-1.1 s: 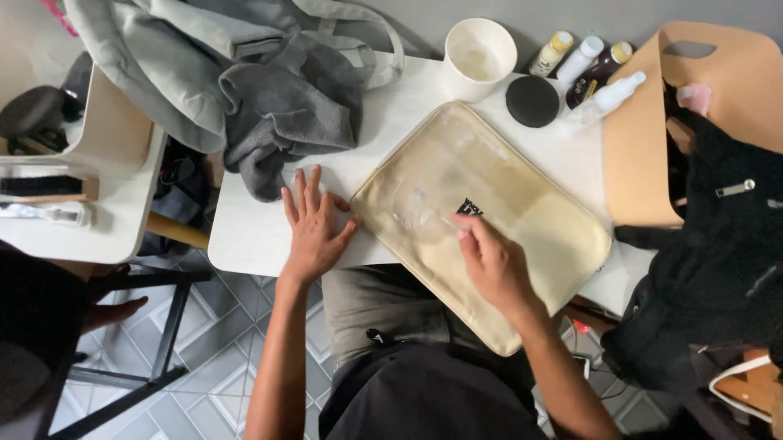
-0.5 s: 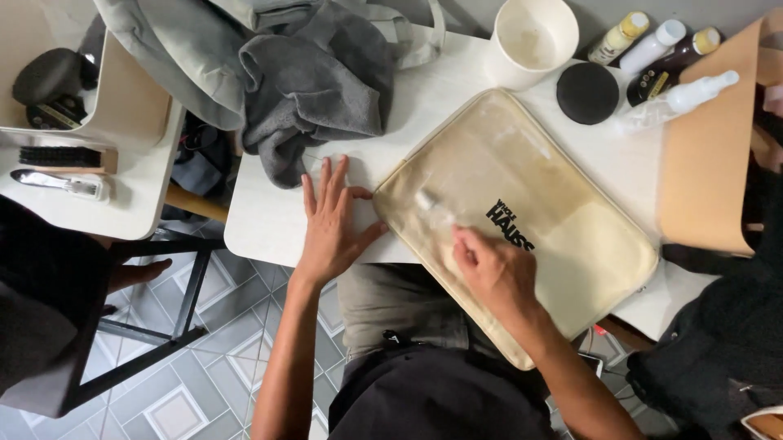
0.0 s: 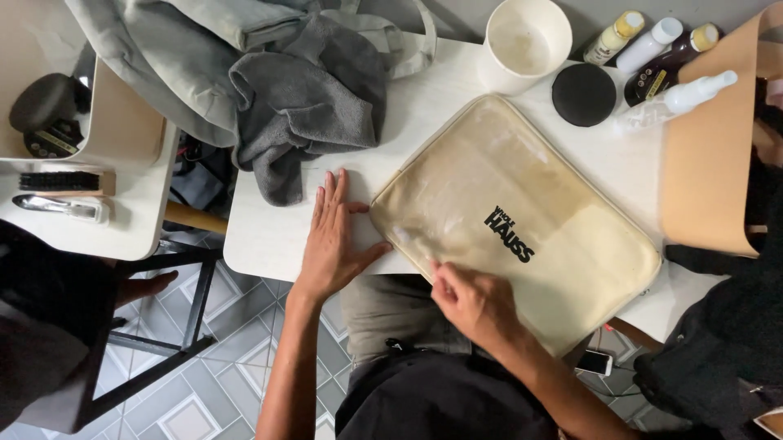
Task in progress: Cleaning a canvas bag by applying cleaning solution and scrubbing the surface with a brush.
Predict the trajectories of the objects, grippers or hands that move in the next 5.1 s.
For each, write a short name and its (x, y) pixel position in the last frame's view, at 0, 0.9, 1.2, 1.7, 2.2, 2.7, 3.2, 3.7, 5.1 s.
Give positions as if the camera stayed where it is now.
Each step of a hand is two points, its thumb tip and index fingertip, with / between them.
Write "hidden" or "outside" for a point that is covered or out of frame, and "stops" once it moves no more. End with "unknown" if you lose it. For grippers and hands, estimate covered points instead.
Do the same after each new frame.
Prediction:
small white toothbrush: (422, 252) (420, 246) (432, 227) (408, 233) (391, 228) (391, 236) (401, 227) (401, 232) (396, 250)
left hand: (394, 247)/(367, 208) (391, 245)/(362, 207) (389, 245)/(362, 207) (391, 246)/(363, 207) (391, 246)/(362, 207) (390, 246)/(365, 207) (383, 237)/(368, 197) stops
right hand: (439, 277)/(443, 283) (431, 264)/(438, 275) (446, 248)/(452, 258) (424, 255)/(431, 264) (404, 249)/(409, 253) (408, 260)/(404, 259) (417, 243)/(426, 256) (412, 251)/(417, 258) (408, 271)/(410, 274)

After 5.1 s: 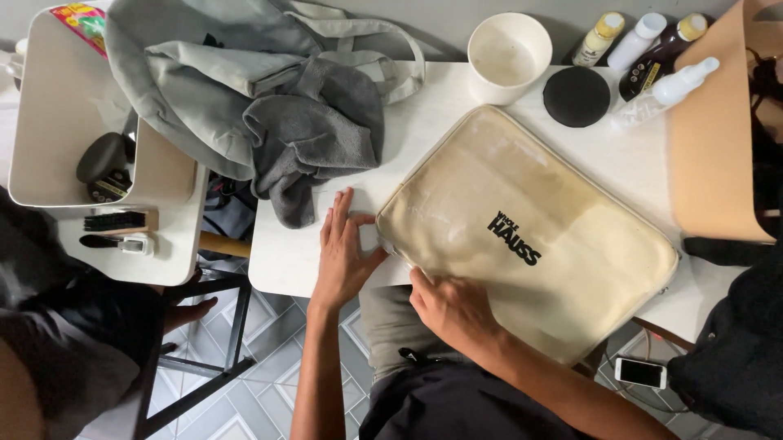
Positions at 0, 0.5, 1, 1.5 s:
small white toothbrush: (406, 263) (412, 221) (420, 244) (437, 269)
right hand: (420, 282)/(421, 286) (423, 246)/(425, 247) (436, 265)/(439, 265) (451, 292)/(454, 299)

